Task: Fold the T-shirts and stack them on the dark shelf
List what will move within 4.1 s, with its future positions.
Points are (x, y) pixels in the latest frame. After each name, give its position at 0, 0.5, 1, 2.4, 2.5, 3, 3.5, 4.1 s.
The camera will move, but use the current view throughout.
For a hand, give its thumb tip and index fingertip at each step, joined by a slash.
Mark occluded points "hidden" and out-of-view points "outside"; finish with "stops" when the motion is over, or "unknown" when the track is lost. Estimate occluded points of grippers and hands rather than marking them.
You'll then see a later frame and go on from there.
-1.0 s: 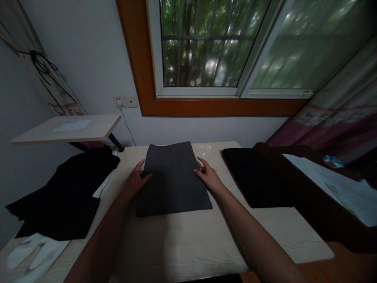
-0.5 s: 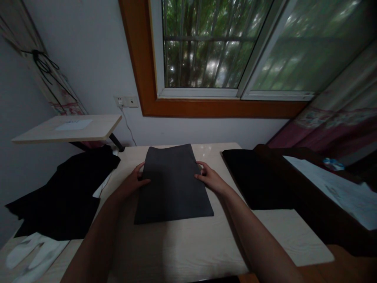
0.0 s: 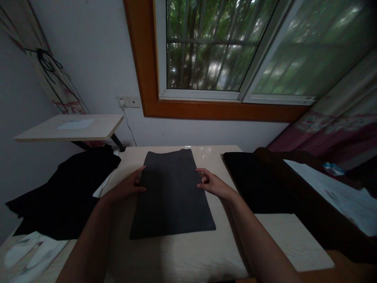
dark gray T-shirt: (172, 191) (172, 191) (172, 191) (172, 192) (172, 192) (172, 190) (171, 182) (168, 146)
left hand: (146, 189)/(144, 168) (150, 179)/(141, 161) (149, 185)/(146, 164) (149, 186)/(151, 170) (149, 186)/(151, 170) (148, 184)/(149, 167) (147, 174)/(143, 158) (144, 147)/(134, 130)
right hand: (198, 186)/(196, 171) (197, 178)/(196, 164) (196, 180)/(195, 166) (196, 184)/(193, 172) (196, 184)/(193, 172) (198, 182)/(196, 169) (199, 172)/(198, 162) (202, 147)/(201, 139)

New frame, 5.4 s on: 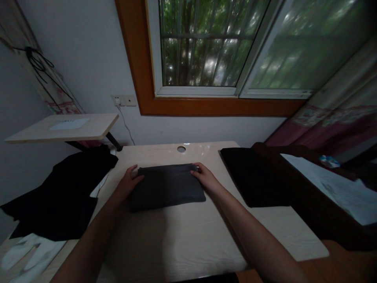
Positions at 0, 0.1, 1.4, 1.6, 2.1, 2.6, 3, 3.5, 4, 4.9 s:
left hand: (145, 174)/(138, 165) (144, 175)/(139, 166) (142, 174)/(141, 170) (141, 173)/(141, 171) (139, 172)/(140, 171) (140, 173)/(139, 171) (144, 177)/(142, 169) (144, 169)/(141, 165) (142, 167)/(139, 162) (142, 165)/(139, 160)
right hand: (191, 172)/(191, 167) (191, 172)/(192, 168) (191, 170)/(192, 165) (193, 169)/(194, 167) (192, 167)/(193, 167) (191, 169)/(192, 165) (190, 171)/(189, 166) (190, 165)/(189, 164) (190, 162)/(189, 163) (191, 160)/(192, 163)

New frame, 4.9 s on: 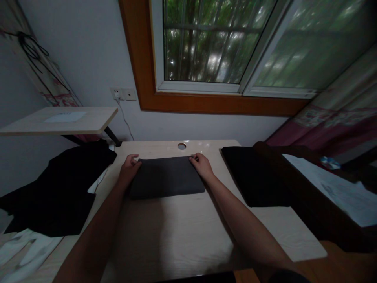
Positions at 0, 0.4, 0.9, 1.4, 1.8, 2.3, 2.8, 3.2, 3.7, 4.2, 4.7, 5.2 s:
left hand: (141, 162)/(139, 156) (140, 164)/(141, 160) (138, 164)/(142, 161) (153, 170)/(156, 161) (166, 173)/(166, 162) (164, 173)/(166, 162) (155, 171)/(155, 163) (146, 173)/(148, 165) (140, 171)/(143, 164) (133, 174)/(141, 164) stops
right hand: (191, 158)/(193, 161) (191, 159)/(193, 159) (193, 159)/(192, 156) (193, 159)/(191, 157) (193, 160)/(191, 158) (169, 169)/(166, 160) (172, 171)/(174, 159) (184, 169)/(184, 158) (194, 166)/(191, 158) (199, 166)/(193, 157) (200, 170)/(189, 164) (199, 173)/(189, 164)

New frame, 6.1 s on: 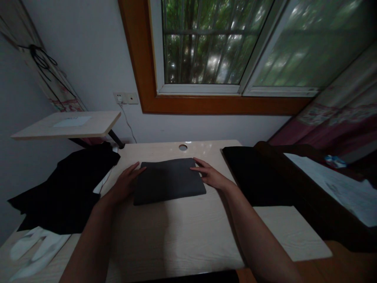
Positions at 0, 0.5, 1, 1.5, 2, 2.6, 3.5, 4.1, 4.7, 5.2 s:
dark gray T-shirt: (169, 180) (170, 179) (171, 170) (172, 171) (174, 174) (172, 175) (174, 175) (172, 175) (179, 170) (181, 170)
left hand: (138, 183)/(144, 169) (139, 180)/(145, 172) (144, 174)/(146, 173) (147, 176)/(141, 165) (144, 185)/(145, 169) (160, 170)/(163, 161) (149, 172)/(151, 162) (140, 167)/(143, 162) (146, 171)/(149, 164) (146, 181)/(155, 177)
right hand: (197, 179)/(191, 169) (195, 174)/(192, 171) (198, 165)/(195, 163) (196, 168)/(195, 163) (203, 179)/(199, 165) (183, 165)/(179, 157) (199, 166)/(200, 157) (180, 194)/(178, 187) (200, 173)/(196, 170) (204, 166)/(198, 161)

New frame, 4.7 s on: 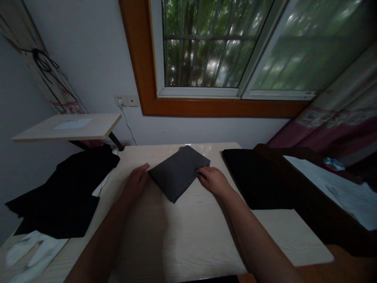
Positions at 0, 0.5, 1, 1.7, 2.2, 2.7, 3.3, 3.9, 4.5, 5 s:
dark gray T-shirt: (179, 172) (181, 173) (185, 177) (189, 180) stops
left hand: (146, 174)/(150, 166) (146, 184)/(155, 179) (154, 196)/(163, 196) (156, 185)/(163, 185) stops
right hand: (201, 176)/(196, 173) (204, 169)/(198, 163) (201, 168)/(199, 162) (201, 169)/(199, 162) (201, 169)/(199, 162) (201, 169)/(199, 162) (201, 169)/(199, 163) (201, 169)/(199, 163) (201, 169)/(199, 163) (201, 170)/(200, 170)

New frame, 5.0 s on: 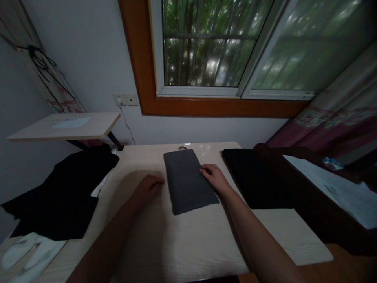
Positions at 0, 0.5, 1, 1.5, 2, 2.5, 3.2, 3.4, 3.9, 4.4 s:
dark gray T-shirt: (187, 181) (184, 184) (179, 192) stops
left hand: (158, 184)/(164, 183) (158, 184)/(162, 183) (156, 188)/(158, 188) (167, 191)/(174, 180) (167, 191)/(174, 180) (166, 188)/(172, 179) (162, 183)/(168, 175) (160, 181)/(165, 174) (158, 181)/(162, 170) (158, 182)/(164, 174)
right hand: (201, 170)/(200, 169) (198, 175)/(200, 176) (194, 181)/(197, 183) (194, 171)/(194, 173) (174, 174)/(173, 165) (178, 176)/(179, 165) (184, 181)/(186, 168) stops

